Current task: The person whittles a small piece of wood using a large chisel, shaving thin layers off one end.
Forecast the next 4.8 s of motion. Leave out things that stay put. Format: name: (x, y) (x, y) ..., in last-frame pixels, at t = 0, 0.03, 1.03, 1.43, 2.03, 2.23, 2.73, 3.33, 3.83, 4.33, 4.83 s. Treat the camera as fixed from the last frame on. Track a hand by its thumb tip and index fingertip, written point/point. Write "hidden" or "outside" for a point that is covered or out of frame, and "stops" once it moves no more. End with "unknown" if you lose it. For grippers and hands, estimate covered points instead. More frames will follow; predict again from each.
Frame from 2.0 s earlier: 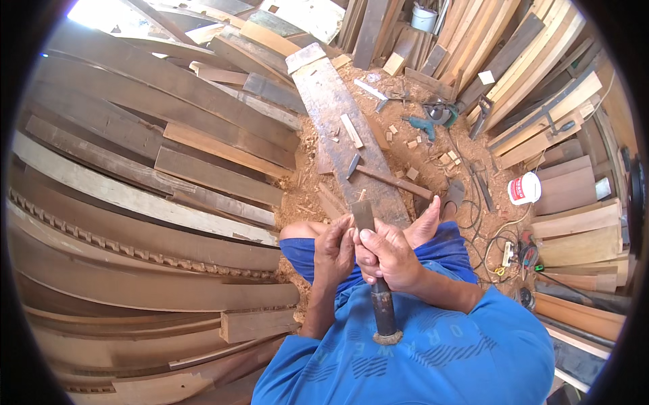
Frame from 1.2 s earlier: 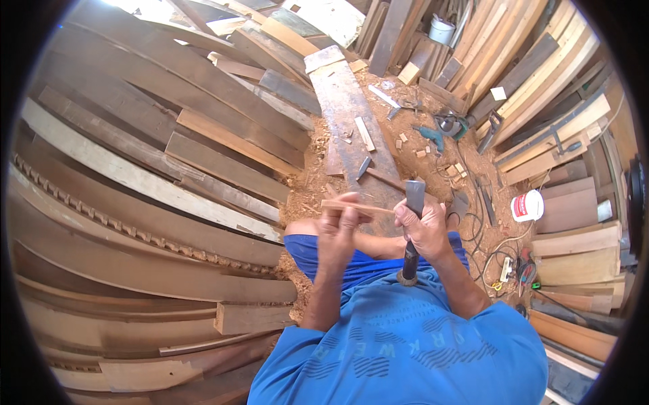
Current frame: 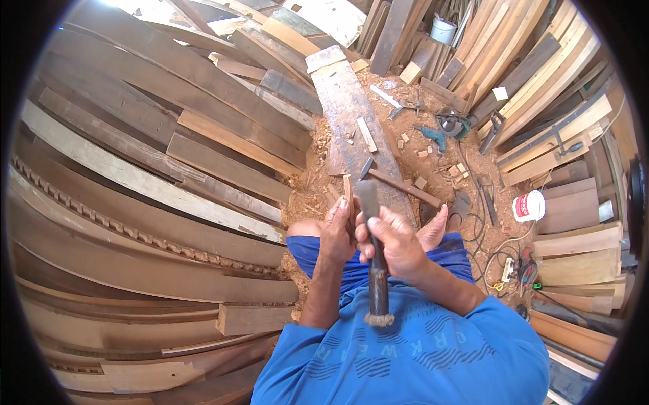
large chisel with dark handle: (375, 253) (372, 259) (365, 281) (419, 258) (366, 277) (369, 279) (407, 248) (437, 257) (397, 228) (370, 278) (380, 259)
small thin wooden stick: (350, 202) (347, 202) (347, 203) (365, 272) (349, 200) (351, 204) (350, 235) (362, 274) (373, 225) (346, 208) (350, 204)
left hand: (342, 202)/(360, 204) (340, 202)/(359, 203) (336, 206)/(355, 211) (359, 264)/(370, 275) (338, 198)/(352, 203) (339, 208)/(352, 213) (344, 237)/(359, 247) (362, 269)/(367, 280) (364, 222)/(378, 231) (340, 211)/(354, 214) (339, 208)/(356, 219)
right hand: (373, 219)/(362, 218) (367, 224)/(357, 224) (356, 246)/(350, 251) (419, 229)/(409, 233) (354, 243)/(346, 250) (358, 247)/(351, 255) (406, 213)/(397, 218) (437, 228)/(427, 236) (382, 203)/(377, 208) (357, 242)/(350, 249) (373, 220)/(366, 224)

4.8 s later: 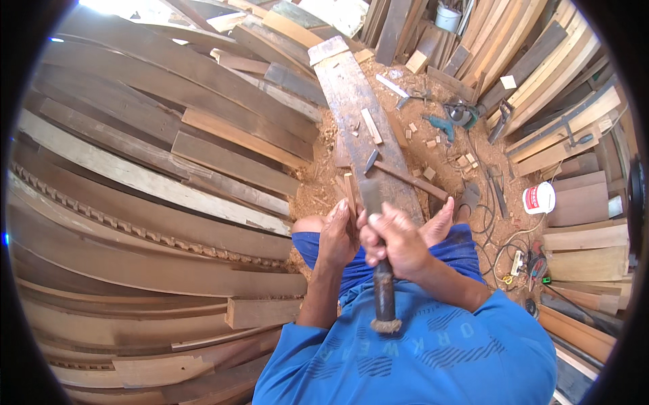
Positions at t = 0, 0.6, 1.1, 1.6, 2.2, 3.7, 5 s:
large chisel with dark handle: (380, 256) (403, 256) (385, 245) (370, 272) (424, 247) (370, 275) (399, 257)
small thin wooden stick: (351, 200) (349, 200) (347, 200) (353, 200) (377, 267) (349, 200) hidden
left hand: (339, 205)/(357, 215) (366, 245)/(378, 253) (336, 201)/(353, 206) (338, 206)/(353, 205) (368, 261)/(376, 271) (342, 208)/(357, 209) (378, 254)/(389, 259)
right hand: (373, 217)/(366, 221) (396, 233)/(385, 235) (381, 221)/(366, 220) (360, 246)/(354, 251) (417, 223)/(407, 227) (357, 247)/(353, 255) (393, 236)/(384, 243)

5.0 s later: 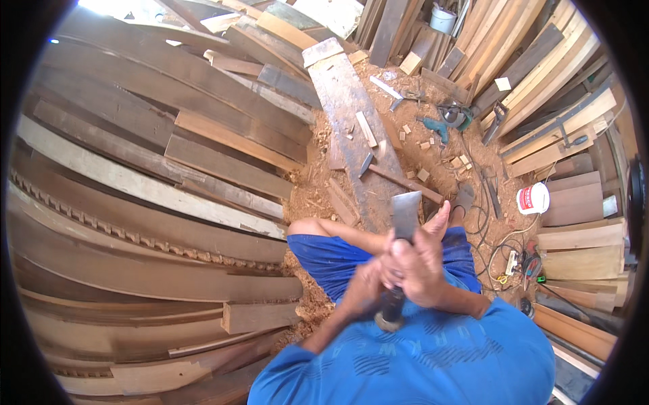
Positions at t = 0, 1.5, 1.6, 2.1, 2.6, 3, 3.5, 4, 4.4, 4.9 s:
large chisel with dark handle: (398, 263) (372, 279) (373, 280) (371, 263) (420, 259) (398, 226) (380, 262) (404, 274) (449, 238) (501, 260)
small thin wooden stick: hidden (349, 207) (351, 208) (345, 195) (381, 275) (371, 229) (356, 199) (374, 232) (361, 196) (403, 182)
left hand: (375, 258)/(386, 262) (339, 211)/(356, 211) (340, 214)/(357, 216) (335, 199)/(349, 205) (366, 264)/(368, 270) (362, 228)/(375, 231) (349, 202)/(362, 203) (379, 250)/(383, 257) (368, 201)/(376, 208) (399, 188)/(408, 182)
right hand: (392, 242)/(382, 248) (358, 246)/(353, 256) (362, 245)/(356, 256) (361, 224)/(355, 230) (417, 230)/(408, 236) (379, 210)/(377, 212) (375, 222)/(366, 225) (407, 240)/(398, 245) (459, 201)/(451, 202) (515, 234)/(511, 233)

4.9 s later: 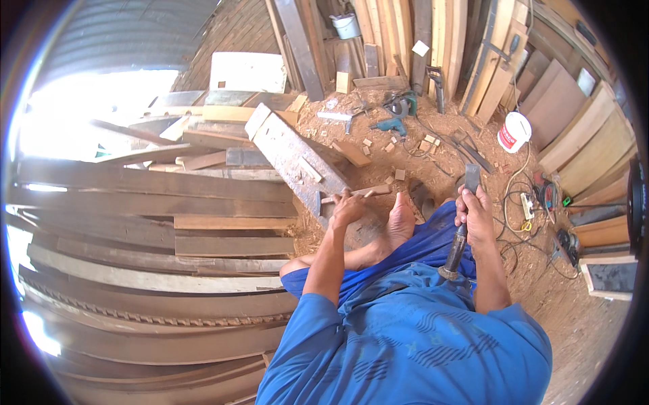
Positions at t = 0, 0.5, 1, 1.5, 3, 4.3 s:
large chisel with dark handle: (463, 223) (458, 224) (484, 238) (475, 230) (358, 280) (401, 221)
small thin wooden stick: (361, 197) (359, 190) (453, 163) (455, 201) (346, 208) (376, 214)
left hand: (359, 204)/(366, 195) (364, 190)/(364, 194) (453, 164)/(456, 172) (454, 203)/(454, 216) (339, 215)/(354, 221) (370, 219)/(383, 224)
right hand: (463, 189)/(460, 190) (459, 193)/(454, 196) (490, 204)/(484, 208) (478, 199)/(475, 200) (347, 244)/(342, 252) (385, 194)/(385, 201)

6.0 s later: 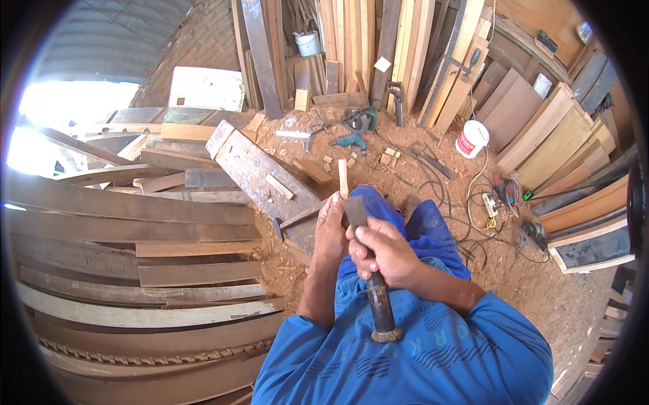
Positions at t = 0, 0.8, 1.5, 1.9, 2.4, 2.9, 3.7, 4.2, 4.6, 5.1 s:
large chisel with dark handle: (371, 270) (417, 255) (405, 232) (373, 273) (371, 273) (371, 270) (382, 276) (379, 272) (380, 268) (373, 272)
small thin wooden stick: (344, 188) (379, 264) (368, 221) (360, 203) (353, 201) (343, 199) (359, 208) (355, 206) (360, 198) (351, 199)
left hand: (335, 198)/(354, 206) (370, 266)/(375, 284) (363, 227)/(376, 237) (349, 211)/(361, 215) (344, 210)/(357, 213) (329, 202)/(349, 212) (347, 219)/(367, 229) (343, 217)/(366, 225) (350, 206)/(367, 200) (339, 203)/(357, 196)
right hand: (361, 226)/(353, 234) (421, 225)/(412, 232) (398, 198)/(389, 195) (365, 232)/(357, 241) (358, 237)/(354, 247) (357, 230)/(352, 240) (370, 245)/(364, 257) (367, 241)/(362, 252) (368, 233)/(364, 243) (360, 237)/(355, 246)

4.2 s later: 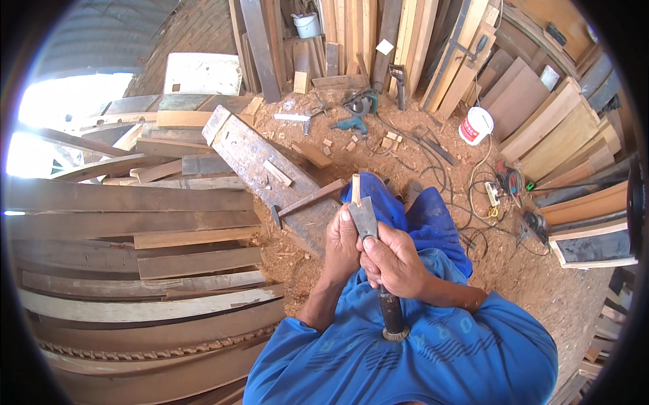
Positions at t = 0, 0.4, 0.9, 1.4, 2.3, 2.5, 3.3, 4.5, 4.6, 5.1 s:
large chisel with dark handle: (380, 270) (381, 266) (374, 269) (379, 274) (371, 273) (381, 269) (402, 256) (372, 247) (365, 262) (376, 270)
small thin wooden stick: (356, 198) (360, 189) (351, 190) (357, 200) (343, 201) (349, 216) hidden (343, 184) (340, 180) (356, 189)
left hand: (343, 211)/(367, 218) (350, 198)/(369, 191) (339, 195)/(358, 187) (348, 208)/(363, 210) (335, 210)/(351, 214) (358, 235)/(369, 237) (371, 259)/(375, 262) (336, 191)/(351, 208) (327, 185)/(346, 192) (347, 199)/(363, 211)
right hand: (369, 239)/(363, 249) (370, 229)/(365, 239) (361, 233)/(356, 242) (368, 239)/(362, 250) (355, 243)/(351, 254) (378, 234)/(373, 243) (406, 227)/(397, 237) (365, 203)/(354, 207) (353, 218)/(345, 227) (366, 233)/(357, 244)

